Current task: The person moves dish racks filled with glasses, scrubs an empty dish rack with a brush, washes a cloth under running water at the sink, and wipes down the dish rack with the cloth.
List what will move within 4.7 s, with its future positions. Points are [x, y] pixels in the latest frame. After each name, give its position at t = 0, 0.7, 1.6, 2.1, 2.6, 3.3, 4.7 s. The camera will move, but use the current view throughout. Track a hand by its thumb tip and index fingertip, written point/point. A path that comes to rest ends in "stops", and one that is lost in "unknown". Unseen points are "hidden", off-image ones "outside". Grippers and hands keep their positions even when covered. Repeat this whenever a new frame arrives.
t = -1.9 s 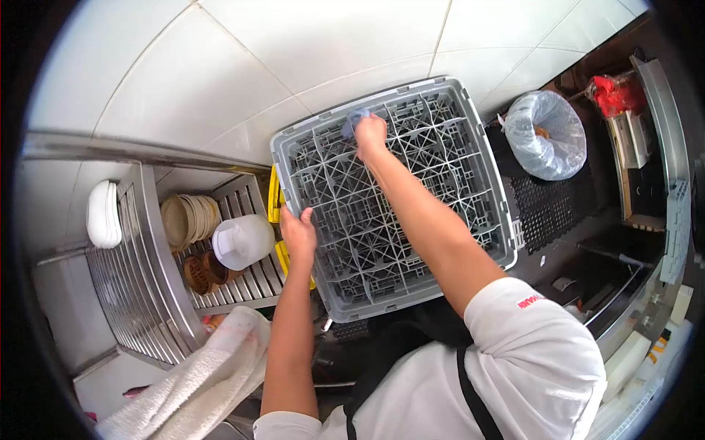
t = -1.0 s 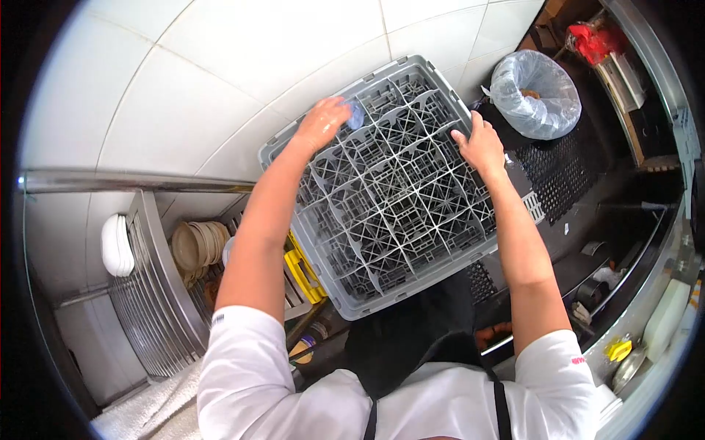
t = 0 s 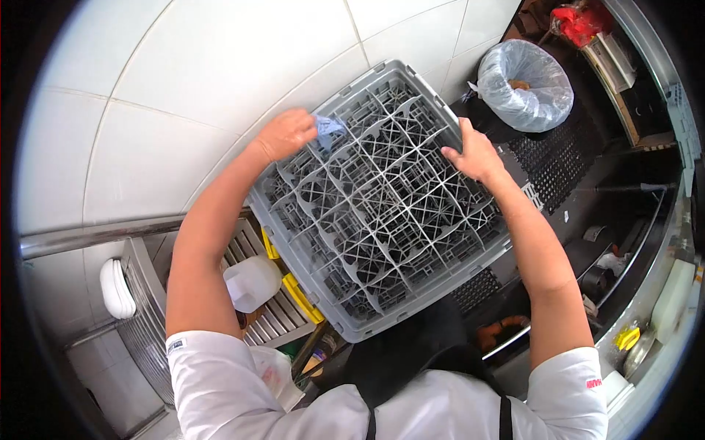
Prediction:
small blue cloth: [327, 129] [330, 140] [324, 148] [347, 107] [351, 117] [343, 124] [359, 111]
left hand: [303, 139]/[309, 132] [303, 145]/[311, 133] [315, 141]/[320, 115] [295, 186]/[287, 152] [298, 184]/[284, 151] stops
right hand: [447, 150]/[461, 126] [450, 149]/[463, 124] [329, 132]/[323, 131] [349, 99]/[348, 100] [354, 105]/[356, 106] [343, 101]/[336, 105] [372, 75]/[360, 85]

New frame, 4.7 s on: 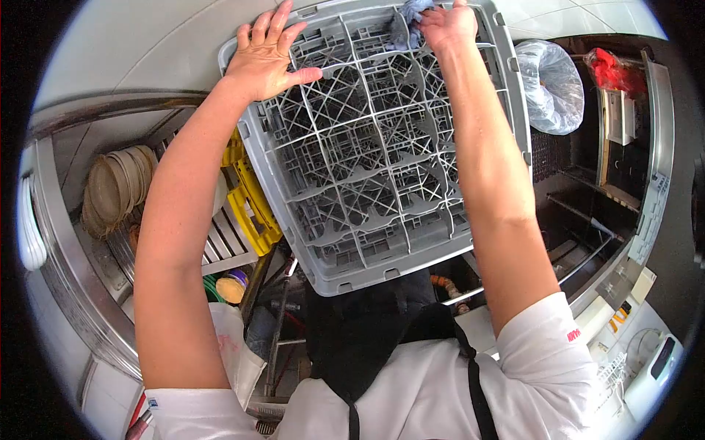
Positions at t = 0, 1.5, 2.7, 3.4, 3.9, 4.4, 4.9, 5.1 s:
small blue cloth: [409, 22] [389, 5] [437, 13] [432, 9] [426, 12] outside [383, 24] [386, 24]
right hand: outside [396, 3]/[402, 6] [458, 5]/[471, 5] [452, 26]/[450, 24] [446, 27]/[446, 25] [419, 0]/[427, 4] outside outside/[407, 2]

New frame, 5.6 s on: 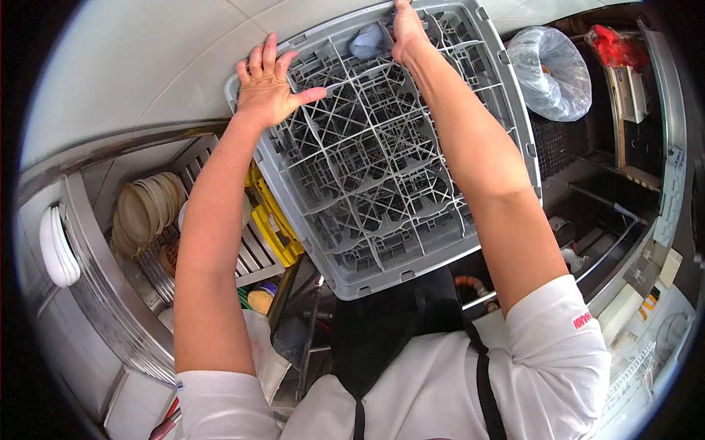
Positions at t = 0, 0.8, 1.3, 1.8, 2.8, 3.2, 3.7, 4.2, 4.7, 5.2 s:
small blue cloth: [368, 42] [383, 31] [372, 33] [378, 30] [373, 37] [367, 38] [394, 65] [369, 119] [325, 58] [351, 86]
left hand: [319, 94]/[286, 50] [321, 95]/[287, 50] [318, 95]/[289, 50] [318, 95]/[288, 50] [322, 94]/[289, 50] [322, 94]/[289, 49] [325, 92]/[286, 50] [372, 124]/[357, 113] [337, 54]/[327, 56] [344, 57]/[334, 57]
right hand: outside/[391, 12] [329, 28]/[348, 32] [332, 42]/[346, 30] [342, 36]/[347, 30] [389, 42]/[389, 34] [382, 42]/[385, 40] [410, 86]/[412, 73] [442, 157]/[440, 127] [495, 71]/[501, 50] [501, 70]/[502, 52]

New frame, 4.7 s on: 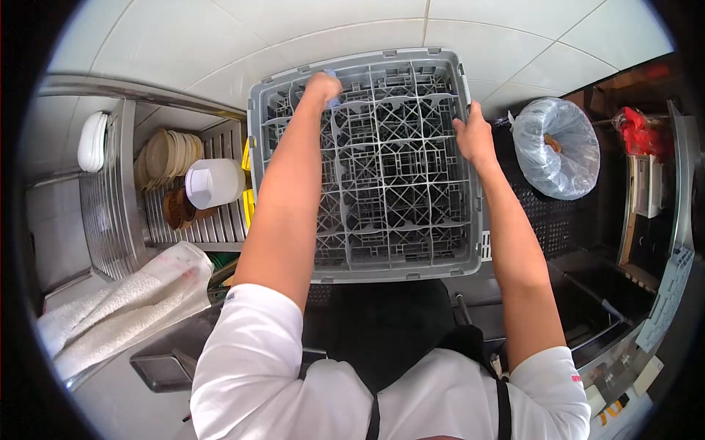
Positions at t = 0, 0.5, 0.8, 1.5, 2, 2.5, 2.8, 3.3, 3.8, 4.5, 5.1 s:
small blue cloth: [332, 88] [343, 115] [342, 94] [337, 86] [337, 85] [321, 103] [311, 114] [334, 113] [327, 114] stops
left hand: [335, 86]/[329, 86] [336, 89]/[331, 88] [337, 97]/[332, 91] [336, 87]/[335, 90] [339, 97]/[325, 94] [314, 123]/[313, 110] [297, 112]/[301, 108] [321, 115]/[322, 111] [318, 119]/[320, 114] [307, 117]/[309, 114] [308, 118]/[313, 112]

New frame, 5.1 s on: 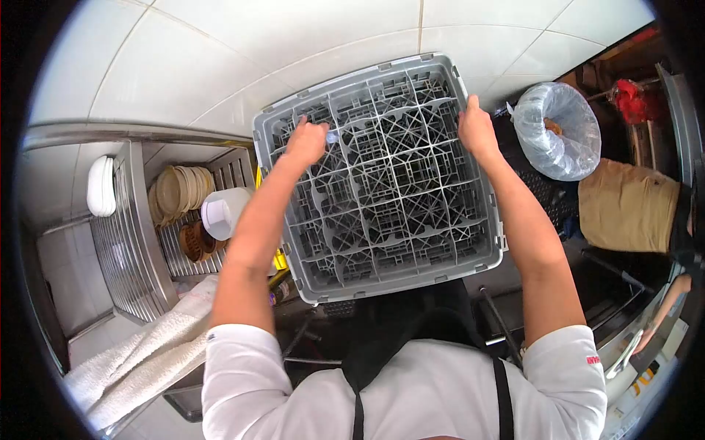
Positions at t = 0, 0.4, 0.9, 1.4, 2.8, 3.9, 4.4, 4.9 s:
small blue cloth: [332, 136] [338, 133] [336, 134] [325, 138] [333, 136] [325, 131] [325, 143] [341, 90]
left hand: [317, 140]/[321, 134] [326, 139]/[330, 132] [319, 139]/[325, 133] [308, 141]/[314, 137] [319, 141]/[324, 134] [310, 121]/[316, 119] [320, 134]/[315, 129] [323, 105]/[327, 94]

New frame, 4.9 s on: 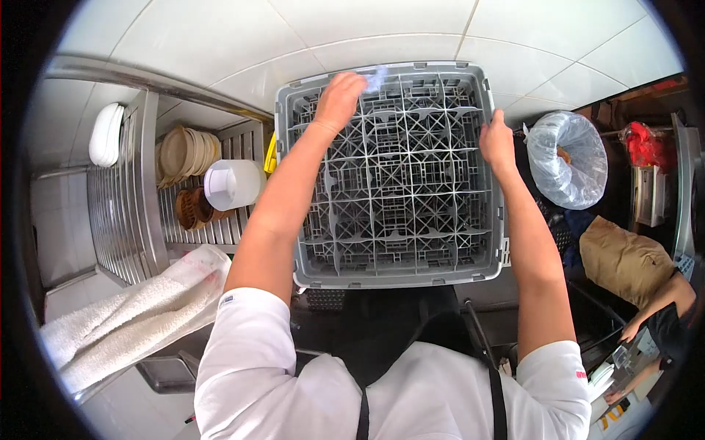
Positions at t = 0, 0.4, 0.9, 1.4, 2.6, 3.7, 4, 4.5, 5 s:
small blue cloth: [374, 79] [349, 85] [295, 90] [335, 86] [352, 120] [293, 94] [302, 97] hidden hidden
left hand: [353, 90]/[359, 80] [334, 94]/[342, 85] [290, 96]/[294, 89] [320, 89]/[327, 79] [330, 122]/[325, 117] [277, 147]/[273, 139] [279, 146]/[274, 138] stops
right hand: [486, 124]/[495, 120] [487, 124]/[495, 116] [487, 124]/[495, 119] [486, 124]/[494, 119] [347, 121]/[352, 111] [301, 97]/[293, 93] [306, 94]/[302, 88] [291, 98]/[288, 94] [306, 98]/[306, 92]

